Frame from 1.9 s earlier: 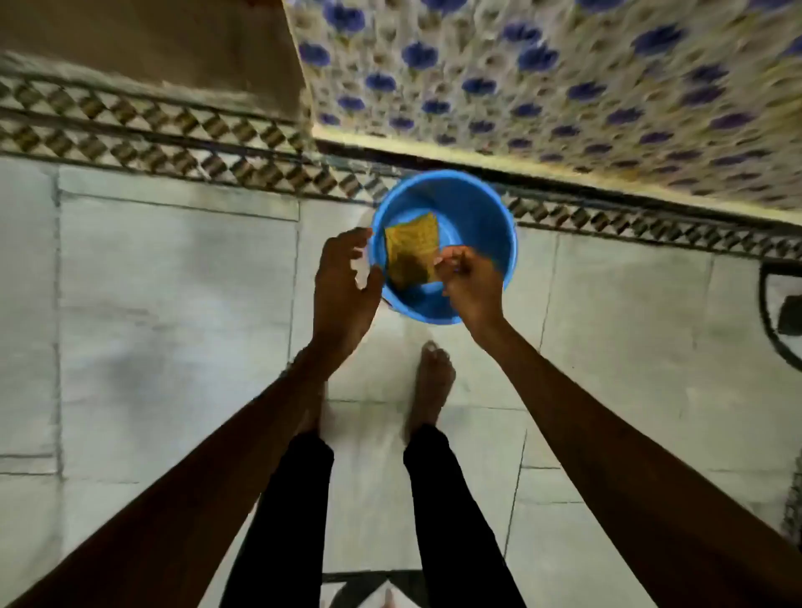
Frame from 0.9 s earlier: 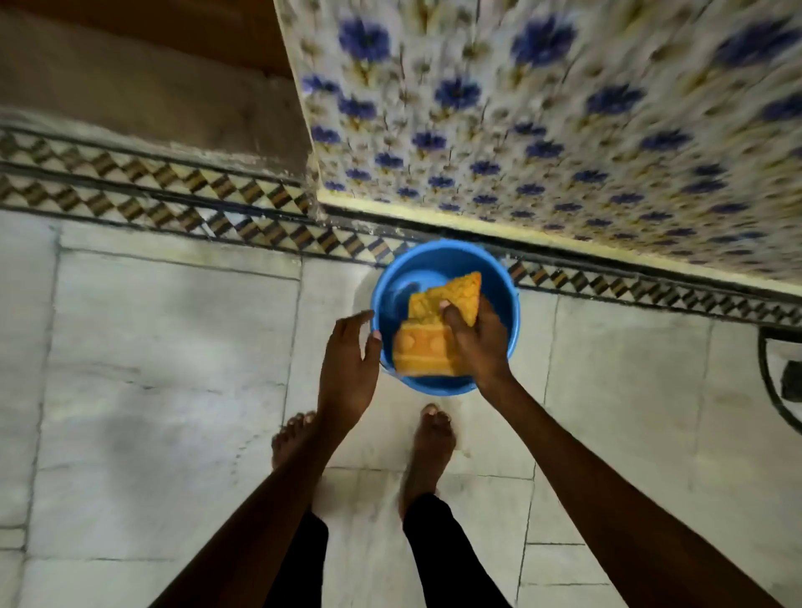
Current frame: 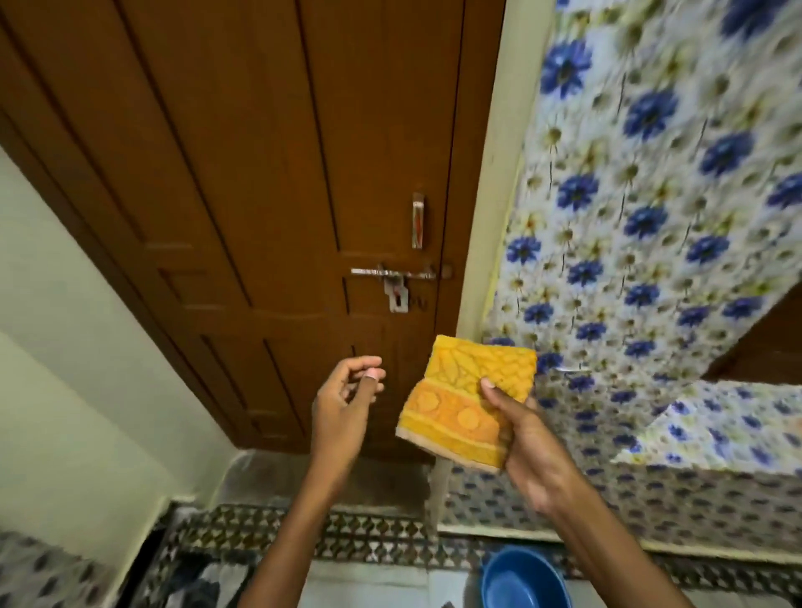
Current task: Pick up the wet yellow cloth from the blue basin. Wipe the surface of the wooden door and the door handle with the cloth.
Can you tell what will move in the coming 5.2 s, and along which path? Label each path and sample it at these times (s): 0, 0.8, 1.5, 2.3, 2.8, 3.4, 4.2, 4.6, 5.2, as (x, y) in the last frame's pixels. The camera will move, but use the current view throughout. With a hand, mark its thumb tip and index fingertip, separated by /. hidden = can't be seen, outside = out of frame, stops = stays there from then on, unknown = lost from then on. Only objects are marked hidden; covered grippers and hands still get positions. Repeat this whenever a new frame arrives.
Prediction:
yellow patterned cloth: (466, 401) (432, 181) (392, 176) (405, 202) (401, 197) (409, 211) (401, 213) (412, 246) (420, 224)
left hand: (372, 369)/(381, 361) (380, 180)/(380, 140) (383, 184)/(385, 146) stops
right hand: (481, 386)/(473, 372) (421, 198)/(448, 184) (396, 199)/(409, 186) (410, 243)/(413, 206) (402, 240)/(405, 196) (413, 248)/(419, 212) (408, 248)/(413, 215) (414, 265)/(419, 250) (423, 230)/(434, 203)

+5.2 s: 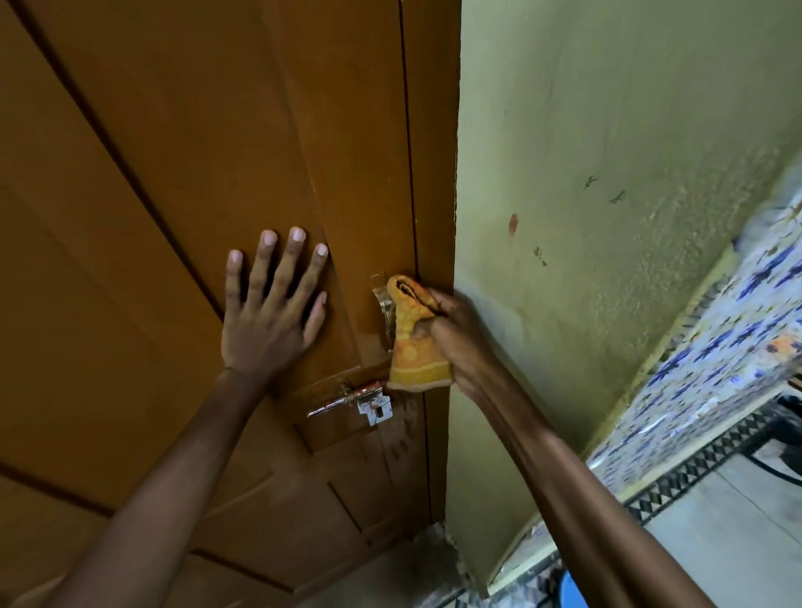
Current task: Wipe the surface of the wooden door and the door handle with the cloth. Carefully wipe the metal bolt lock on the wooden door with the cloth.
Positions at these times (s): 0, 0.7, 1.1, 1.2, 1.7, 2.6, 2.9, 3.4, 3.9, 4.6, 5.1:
yellow patterned cloth: (416, 336) (409, 337) (411, 351) (412, 338) (411, 347) (385, 354) (389, 328) (440, 374) (390, 367) (390, 363) (436, 398)
right hand: (412, 335)/(404, 288) (416, 336)/(395, 307) (409, 332)/(405, 326) (419, 337)/(404, 323) (407, 342)/(407, 316) (393, 401)/(381, 349) (395, 369)/(386, 322) (461, 355)/(446, 360) (389, 374)/(387, 367) (402, 367)/(399, 367) (429, 406)/(426, 387)

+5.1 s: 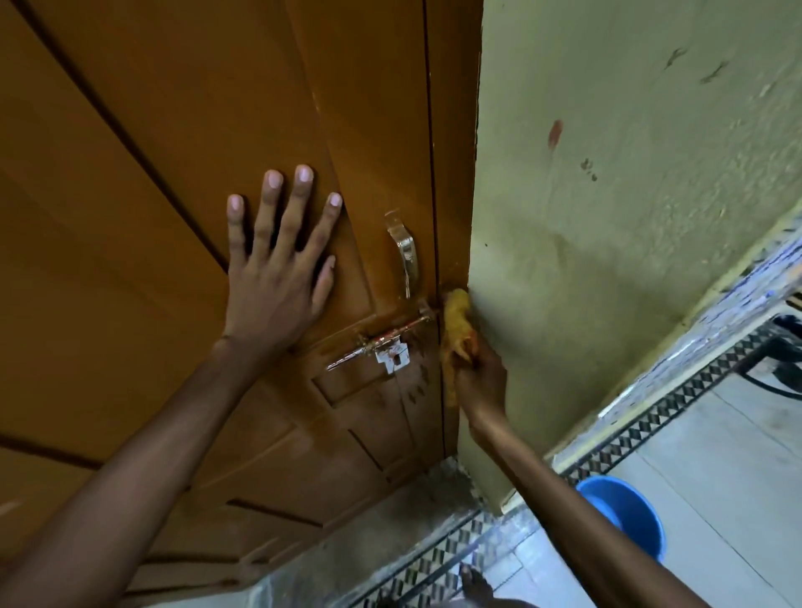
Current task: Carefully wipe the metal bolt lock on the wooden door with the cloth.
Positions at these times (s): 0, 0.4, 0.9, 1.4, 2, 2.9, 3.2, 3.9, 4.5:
yellow patterned cloth: (459, 341) (399, 339) (416, 333) (413, 335) (441, 350) (385, 356) (362, 392) (328, 376) (310, 431)
left hand: (334, 250)/(329, 190) (336, 257)/(334, 198) (335, 258)/(332, 197) (334, 260)/(330, 198) (334, 261)/(330, 199) (330, 273)/(336, 217) (305, 281)/(308, 223) (270, 290)/(278, 242) (269, 289)/(276, 241)
right hand: (452, 349)/(447, 331) (392, 370)/(395, 329) (409, 369)/(412, 318) (410, 371)/(405, 323) (446, 333)/(453, 309) (384, 376)/(368, 334) (373, 382)/(369, 356) (316, 389)/(321, 359) (320, 424)/(305, 393)

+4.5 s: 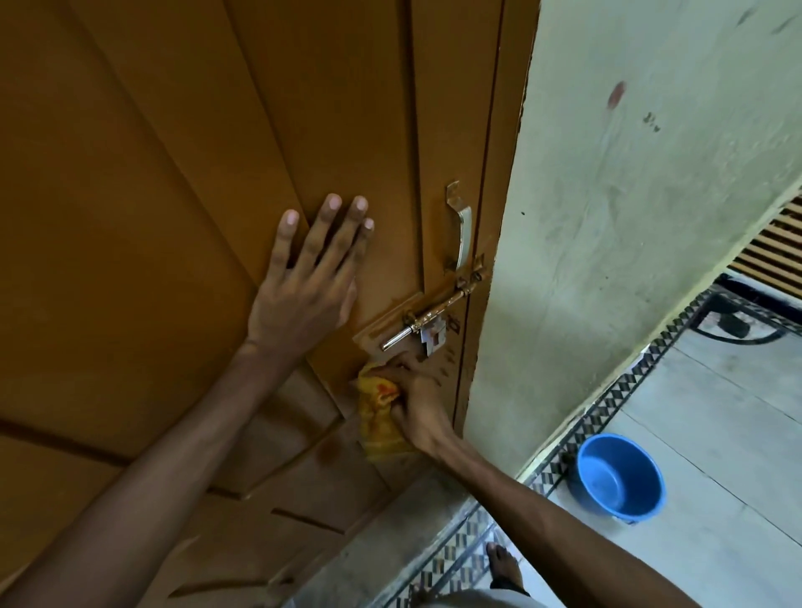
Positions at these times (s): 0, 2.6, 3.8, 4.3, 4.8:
yellow patterned cloth: (382, 409) (424, 356) (449, 338) (439, 344) (432, 368)
metal bolt lock with hasp: (430, 326) (451, 301) (447, 304) (442, 306) (448, 311)
left hand: (349, 265)/(366, 213) (402, 337)/(388, 339) (400, 339)/(383, 340) (387, 347)/(379, 341) (376, 362)/(378, 346)
right hand: (391, 400)/(370, 373) (443, 341)/(445, 338) (465, 315)/(460, 314) (445, 333)/(445, 331) (442, 355)/(432, 357)

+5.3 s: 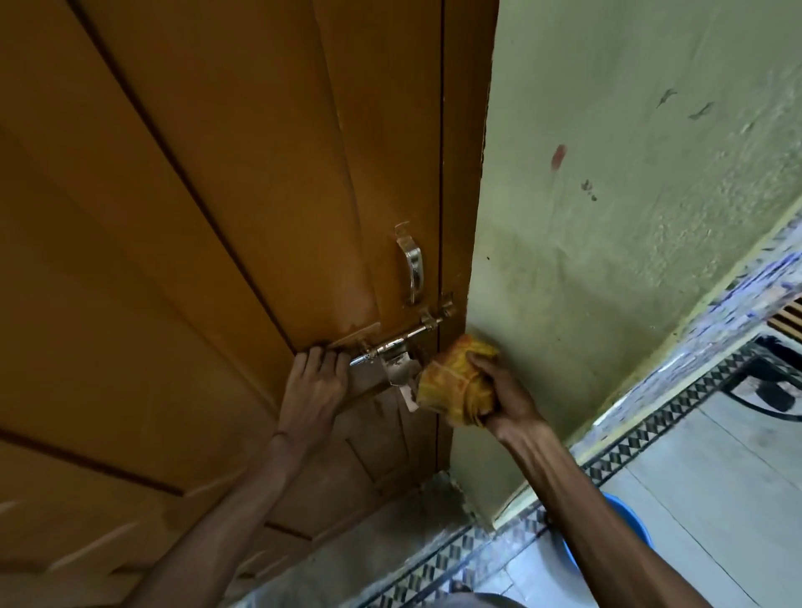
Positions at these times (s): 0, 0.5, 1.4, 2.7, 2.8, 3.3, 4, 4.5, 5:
yellow patterned cloth: (456, 381) (464, 363) (399, 382) (476, 449) (479, 444) (406, 352) (389, 374) (414, 318) (421, 339)
metal bolt lock with hasp: (399, 359) (403, 361) (404, 358) (401, 358) (400, 355) (379, 355) stops
left hand: (314, 391)/(329, 370) (325, 389)/(327, 377) (333, 389)/(331, 377) (330, 380)/(330, 376) (330, 384)/(330, 378) (337, 396)/(332, 359) (333, 382)/(334, 358) (326, 393)/(332, 376) (329, 378)/(339, 364)
right hand: (463, 358)/(458, 359) (472, 333)/(472, 326) (401, 360)/(396, 364) (465, 425)/(467, 427) (473, 415)/(473, 420) (394, 355)/(410, 316) (379, 373)/(380, 342) (413, 297)/(430, 278) (417, 315)/(430, 298)

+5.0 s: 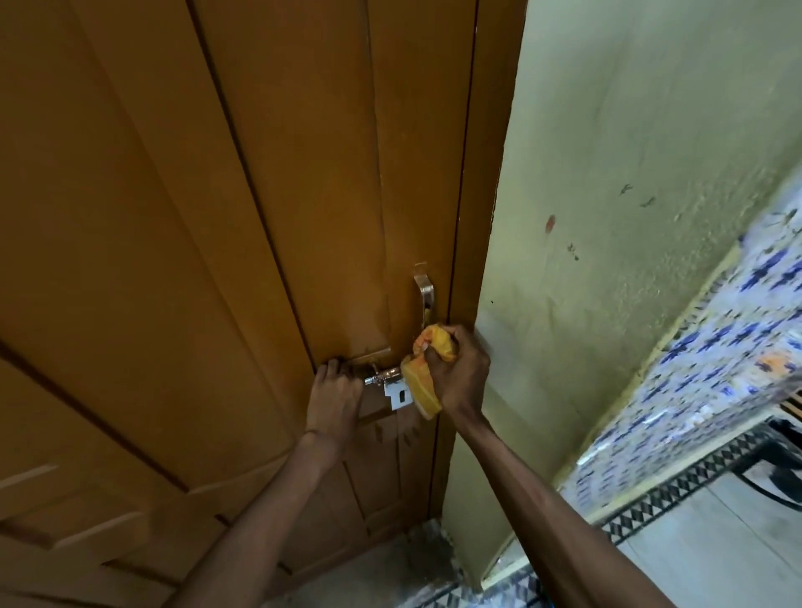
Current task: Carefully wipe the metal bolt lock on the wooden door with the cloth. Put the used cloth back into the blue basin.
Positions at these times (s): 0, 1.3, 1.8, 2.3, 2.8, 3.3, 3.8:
yellow patterned cloth: (426, 365) outside outside (754, 602) outside outside outside
left hand: (340, 392)/(350, 382) outside/(781, 595) (784, 583)/(764, 566) (747, 607)/(724, 606) outside outside outside
right hand: (425, 343)/(437, 330) outside outside (768, 607)/(740, 585) outside outside outside/(592, 607)

